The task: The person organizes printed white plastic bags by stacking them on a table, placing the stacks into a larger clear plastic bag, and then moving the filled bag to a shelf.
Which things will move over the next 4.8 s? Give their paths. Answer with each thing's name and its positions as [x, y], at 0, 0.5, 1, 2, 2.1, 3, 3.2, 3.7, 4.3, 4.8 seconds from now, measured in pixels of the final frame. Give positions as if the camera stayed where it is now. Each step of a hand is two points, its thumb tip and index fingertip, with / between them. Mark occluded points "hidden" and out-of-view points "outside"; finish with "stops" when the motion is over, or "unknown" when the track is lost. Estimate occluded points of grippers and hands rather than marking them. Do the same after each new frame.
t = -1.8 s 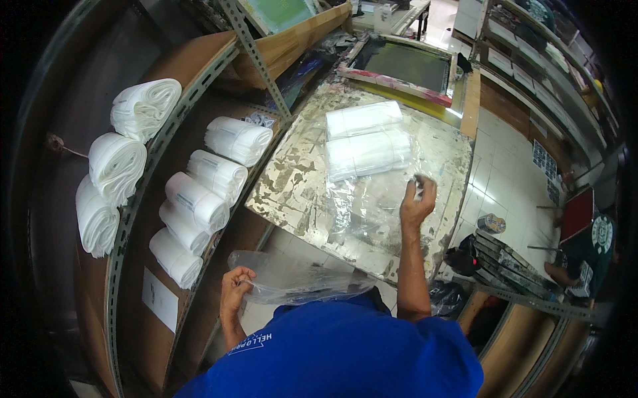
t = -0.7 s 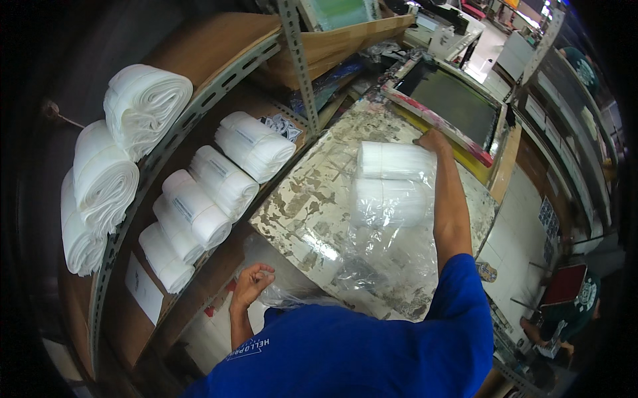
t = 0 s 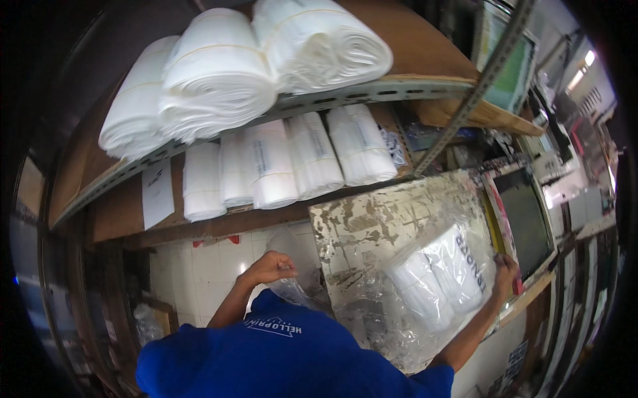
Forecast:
clear plastic bag: [419, 298] [459, 290] [538, 301] outside outside [148, 341] [152, 352] hidden hidden hidden
large clear zip bag: [297, 269] [304, 285] [324, 302] [299, 303] [306, 315] [275, 354] [255, 379] outside outside [433, 262]
left hand: [296, 276]/[293, 270] [324, 293]/[329, 280] [325, 300]/[339, 283] [297, 287]/[300, 280] [297, 281]/[301, 276] [280, 332]/[288, 327] [258, 367]/[267, 363] outside unknown
right hand: [498, 259]/[497, 257] [559, 277]/[556, 279] unknown

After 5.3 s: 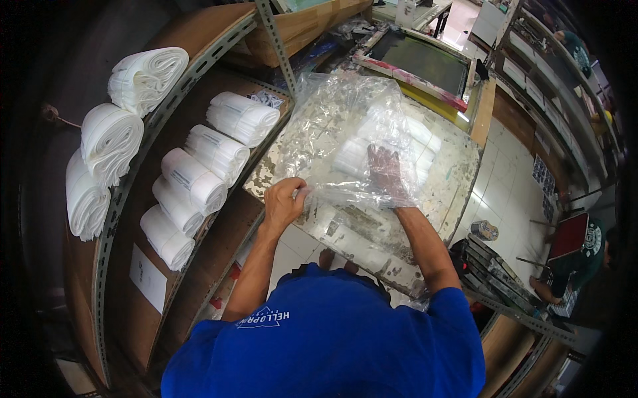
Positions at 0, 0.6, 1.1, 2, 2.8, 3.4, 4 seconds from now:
large clear zip bag: [344, 139] [354, 143] [367, 141] [342, 192] [349, 185] [342, 185] [340, 189]
rolled bundle of white printed bags: [377, 167] [379, 177] [412, 260] [335, 171] [314, 134] stops
left hand: [308, 189]/[302, 186] [306, 143]/[298, 146] [344, 167]/[336, 167] [361, 272]/[376, 249] [370, 275]/[390, 236] [317, 246]/[340, 217] [318, 254]/[333, 224]
right hand: [369, 173]/[369, 147] [381, 168]/[387, 144] [430, 259]/[428, 242] [353, 163]/[351, 156] [324, 140]/[338, 142] [414, 145]/[436, 101] [407, 135]/[405, 102]

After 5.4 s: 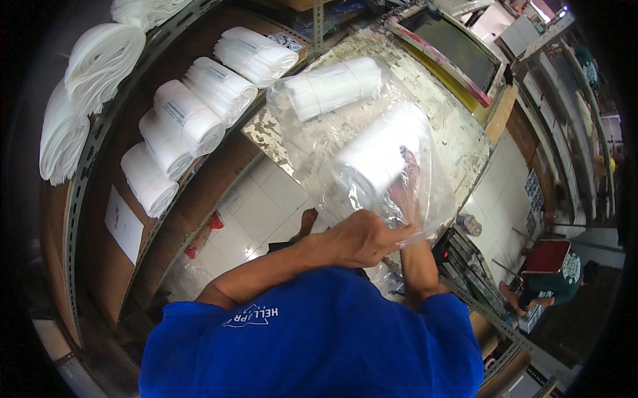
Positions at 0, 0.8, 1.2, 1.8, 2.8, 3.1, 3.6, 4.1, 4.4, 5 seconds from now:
large clear zip bag: [359, 149] [362, 151] [361, 138] [407, 138] [394, 149] [379, 152] [379, 152] [379, 152] [379, 152] [385, 150]
rolled bundle of white printed bags: [332, 88] [332, 88] [347, 76] [423, 82] [423, 91] stops
rolled bundle of white printed bags: [382, 151] [367, 112] [369, 117] [415, 119] [408, 121] stops
rolled bundle of white printed bags: [149, 179] [149, 179] [149, 179] [149, 179] [149, 179] [149, 179] [156, 174] [173, 174] [160, 174] [150, 234]
left hand: [398, 248]/[411, 227] [278, 118]/[274, 123] [322, 96]/[317, 98] [387, 75]/[383, 82] [315, 194]/[316, 173] [266, 190]/[264, 173] [144, 185]/[151, 188] [158, 163]/[164, 158] [150, 171]/[157, 167] [141, 250]/[150, 229]
right hand: [399, 152]/[397, 142] [483, 188]/[483, 181] [401, 115]/[408, 110] [457, 147]/[457, 147] [437, 242]/[442, 231] [453, 209]/[468, 199] [193, 185]/[188, 159] [213, 213]/[216, 196] [285, 217]/[290, 195] [392, 205]/[396, 198]

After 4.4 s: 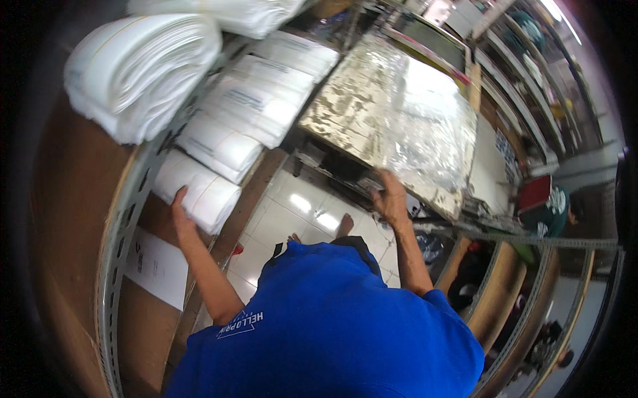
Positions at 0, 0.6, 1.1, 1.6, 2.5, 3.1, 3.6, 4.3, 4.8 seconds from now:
large clear zip bag: [429, 124] [428, 125] [447, 136] [460, 132] [465, 127] [444, 122] [432, 123] [435, 113] [438, 117]
rolled bundle of white printed bags: [196, 191] [219, 258] [405, 217] [433, 170] [433, 134] [432, 135] [432, 135] [432, 135] [441, 119]
left hand: [184, 189]/[187, 186] [211, 281]/[209, 255] [394, 240]/[390, 208] [423, 172]/[419, 164] [428, 145]/[428, 145] [395, 167]/[385, 160] [380, 174]/[373, 176] [387, 177]/[376, 179] [383, 186]/[375, 191]
right hand: [374, 191]/[380, 169] [436, 167]/[436, 161] [452, 128]/[453, 126] [460, 142]/[460, 138] [448, 162]/[447, 159] [456, 169]/[457, 165] [449, 173]/[454, 167] [407, 162]/[416, 148] [400, 126]/[416, 107]

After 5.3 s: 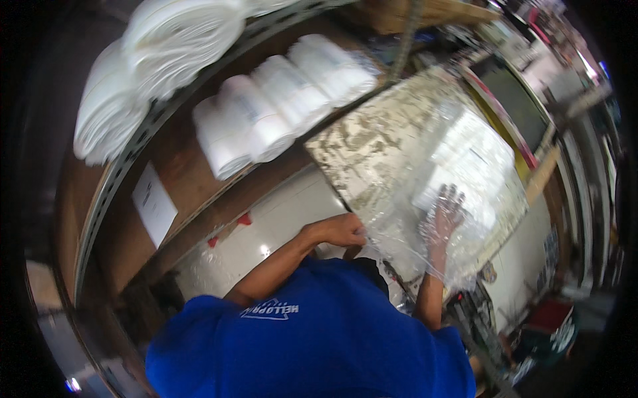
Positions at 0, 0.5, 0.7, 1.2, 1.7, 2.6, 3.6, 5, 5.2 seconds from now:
large clear zip bag: [444, 194] [431, 194] [431, 194] [431, 194] [431, 194] [431, 194] [449, 207] [452, 202] [457, 202]
rolled bundle of white printed bags: [219, 139] [219, 139] [219, 139] [219, 139] [227, 143] [206, 155] [382, 320] [433, 246] [433, 246]
left hand: [364, 243]/[353, 244] [236, 145]/[220, 146] [260, 109]/[226, 114] [280, 105]/[233, 109] [226, 124]/[224, 124] [191, 163]/[206, 151] [392, 239]/[394, 221] [364, 234]/[363, 229] [365, 235]/[365, 229]
right hand: [428, 211]/[445, 187] [384, 277]/[394, 254] [366, 274]/[377, 253] [369, 284]/[382, 270] [366, 271]/[378, 255] [338, 260]/[353, 244] [410, 343]/[418, 314] [432, 281]/[447, 284] [447, 280]/[467, 283]

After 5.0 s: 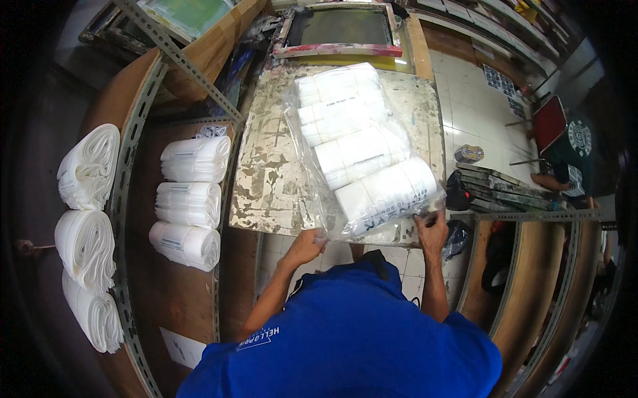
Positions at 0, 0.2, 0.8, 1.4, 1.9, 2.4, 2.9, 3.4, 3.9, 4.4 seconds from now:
large clear zip bag: [359, 154] [360, 151] [356, 149] [323, 99] [295, 80] [333, 167] [331, 171] [327, 168] [334, 163] [330, 161]
rolled bundle of white printed bags: [337, 84] [337, 84] [334, 90] hidden hidden [289, 106] stops
rolled bundle of white printed bags: [345, 115] [345, 115] [340, 110] hidden hidden [301, 131] [305, 135] stops
rolled bundle of white printed bags: [363, 153] [363, 153] [354, 126] [349, 161] [334, 156] [323, 152] [326, 164] [326, 164] [326, 164] [332, 161]
rolled bundle of white printed bags: [387, 195] [387, 195] [378, 146] [339, 108] [296, 79] [346, 174] [346, 201] [346, 201] [346, 201] [353, 195]
left hand: [324, 243]/[322, 240] [322, 245]/[320, 240] [266, 206]/[271, 184] [130, 76]/[147, 57] [132, 124]/[142, 109] [289, 263]/[300, 259] [312, 272]/[320, 270] [318, 269]/[325, 267] [277, 207]/[270, 203] [302, 184]/[288, 175]
right hand: [415, 219]/[432, 207] [426, 205]/[445, 190] [467, 154]/[465, 148] [477, 24]/[468, 17] [446, 27]/[439, 19] [451, 158]/[448, 151] [433, 195]/[434, 188] [353, 218]/[364, 213] [369, 230]/[379, 221] [406, 194]/[434, 161]

